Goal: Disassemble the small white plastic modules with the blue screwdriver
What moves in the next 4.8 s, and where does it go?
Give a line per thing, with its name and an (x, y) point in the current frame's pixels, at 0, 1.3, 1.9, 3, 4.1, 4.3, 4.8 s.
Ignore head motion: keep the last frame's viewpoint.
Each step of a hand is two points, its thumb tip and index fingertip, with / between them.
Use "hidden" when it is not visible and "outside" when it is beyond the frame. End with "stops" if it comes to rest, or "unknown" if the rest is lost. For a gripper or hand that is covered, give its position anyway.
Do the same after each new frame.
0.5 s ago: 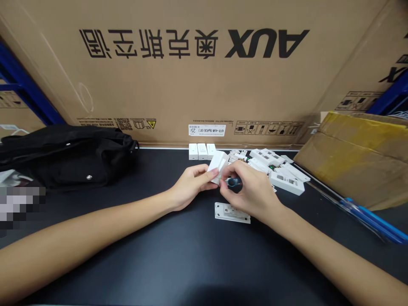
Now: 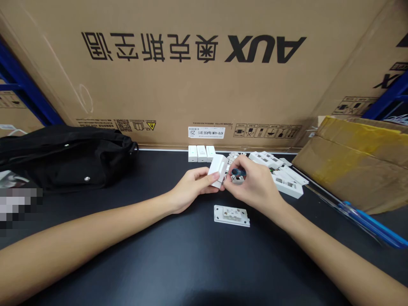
blue screwdriver: (238, 173) (261, 161) (250, 180) (246, 177) (247, 181) (264, 168) (279, 159)
white plastic module housing: (218, 170) (219, 172) (220, 177) (221, 187) (225, 186) (238, 176) (262, 169)
left hand: (221, 174)/(223, 178) (221, 176)/(222, 181) (222, 179)/(220, 182) (219, 176)/(224, 191) (221, 179)/(218, 178) (213, 169)/(209, 166) (221, 192)/(222, 192)
right hand: (231, 176)/(235, 174) (250, 167)/(252, 167) (225, 184)/(224, 171) (224, 202)/(229, 179) (227, 207)/(224, 180) (237, 185)/(239, 164) (255, 168)/(264, 160)

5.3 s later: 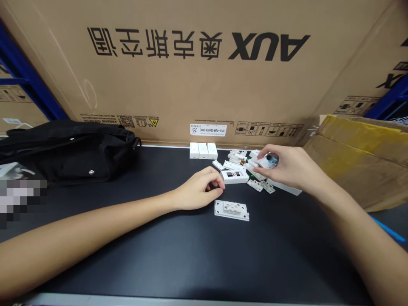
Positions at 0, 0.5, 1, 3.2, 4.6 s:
blue screwdriver: (272, 160) (275, 155) (270, 173) (239, 205) (242, 189)
white plastic module housing: (263, 163) (260, 155) (255, 185) (238, 181) hidden
white base plate with corner holes: (231, 211) (231, 211) (231, 211) (223, 206) (217, 202)
small white terminal block: (233, 208) (233, 208) (233, 208) (223, 205) (221, 186)
left hand: (221, 191)/(223, 191) (218, 184)/(224, 177) (222, 179)/(222, 170) (215, 255)/(226, 236) (211, 211)/(211, 191)
right hand: (254, 168)/(260, 161) (264, 159)/(260, 149) (266, 190)/(261, 181) (232, 210)/(234, 208) (227, 191)/(227, 190)

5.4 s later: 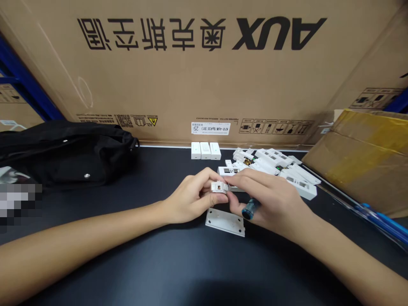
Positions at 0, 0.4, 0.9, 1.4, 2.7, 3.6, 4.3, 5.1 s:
blue screwdriver: (250, 208) (242, 211) (241, 209) (244, 188) (256, 214) (249, 201) (222, 181) (229, 193)
small white terminal block: (220, 187) (223, 186) (226, 183) (269, 226) (228, 200) (224, 180) (210, 175) hidden
left hand: (226, 197)/(222, 186) (227, 194)/(228, 187) (225, 188)/(235, 177) (231, 200)/(225, 194) (235, 196)/(239, 211) (225, 177)/(231, 192) (210, 164)/(218, 183) (215, 181)/(221, 198)
right hand: (234, 191)/(225, 186) (240, 193)/(227, 187) (240, 187)/(239, 194) (242, 178)/(238, 178) (231, 206)/(220, 193) (232, 186)/(230, 186) (215, 178)/(216, 177) (213, 191)/(215, 191)

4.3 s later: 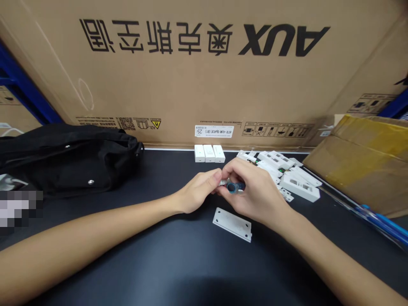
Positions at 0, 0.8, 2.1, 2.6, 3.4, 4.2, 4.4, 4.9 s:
blue screwdriver: (235, 187) (243, 200) (233, 182) (229, 178) (227, 172) (248, 179) (249, 182) (248, 185)
small white terminal block: (224, 182) hidden (222, 191) (219, 188) (223, 176) hidden hidden hidden
small white terminal block cover: hidden hidden hidden hidden hidden (237, 179) (239, 183) (241, 189)
left hand: (223, 170)/(229, 188) (229, 188)/(233, 203) (215, 168)/(228, 182) (213, 166)/(225, 179) (216, 158)/(228, 167) unknown
right hand: (226, 183)/(229, 182) (225, 197)/(229, 198) (221, 193)/(226, 190) (220, 192)/(225, 189) (225, 180)/(227, 178) (239, 183)/(229, 174) (240, 188)/(233, 180) (240, 192)/(236, 185)

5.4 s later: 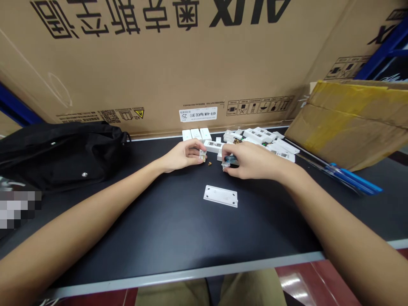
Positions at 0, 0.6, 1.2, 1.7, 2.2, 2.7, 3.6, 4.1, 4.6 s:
blue screwdriver: (231, 160) (233, 165) (242, 142) (231, 155) (226, 158) (227, 152) (237, 159) (251, 162) (256, 149)
small white terminal block: (202, 156) (202, 155) (199, 159) (201, 156) (203, 156) (201, 153) (204, 164) stops
small white terminal block cover: (226, 166) (223, 172) (223, 173) (223, 173) (223, 173) (223, 173) (224, 173) (239, 175) (251, 168)
left hand: (205, 162)/(205, 151) (206, 163)/(208, 153) (205, 151)/(206, 155) (201, 151)/(207, 156) (202, 151)/(206, 157) (205, 140)/(195, 162) (208, 154)/(196, 161) (211, 165)/(205, 162) (208, 169)/(206, 154)
right hand: (227, 169)/(225, 163) (226, 175)/(226, 170) (227, 135)/(222, 142) (218, 160)/(214, 162) (220, 162)/(211, 164) (219, 154)/(214, 154) (227, 173)/(228, 168) (242, 178)/(251, 175) (242, 161)/(249, 157)

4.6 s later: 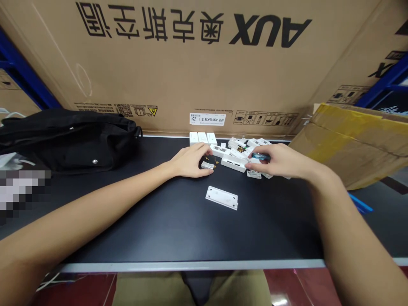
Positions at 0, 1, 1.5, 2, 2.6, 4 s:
blue screwdriver: (260, 157) (265, 140) (225, 172) (217, 165) (232, 177) (236, 173)
white plastic module housing: (234, 164) (240, 141) (208, 167) (211, 160) (220, 160) (210, 159)
white base plate with corner holes: (222, 198) (222, 198) (222, 198) (222, 198) (222, 198) (229, 182)
left hand: (213, 171)/(212, 157) (213, 153)/(216, 152) (202, 139)/(207, 145) (205, 145)/(206, 151) (212, 161)/(216, 154) (201, 153)/(205, 152)
right hand: (246, 167)/(253, 164) (248, 147)/(254, 151) (217, 175)/(217, 176) (216, 167)/(218, 171) (223, 199)/(223, 187) (231, 186)/(231, 178)

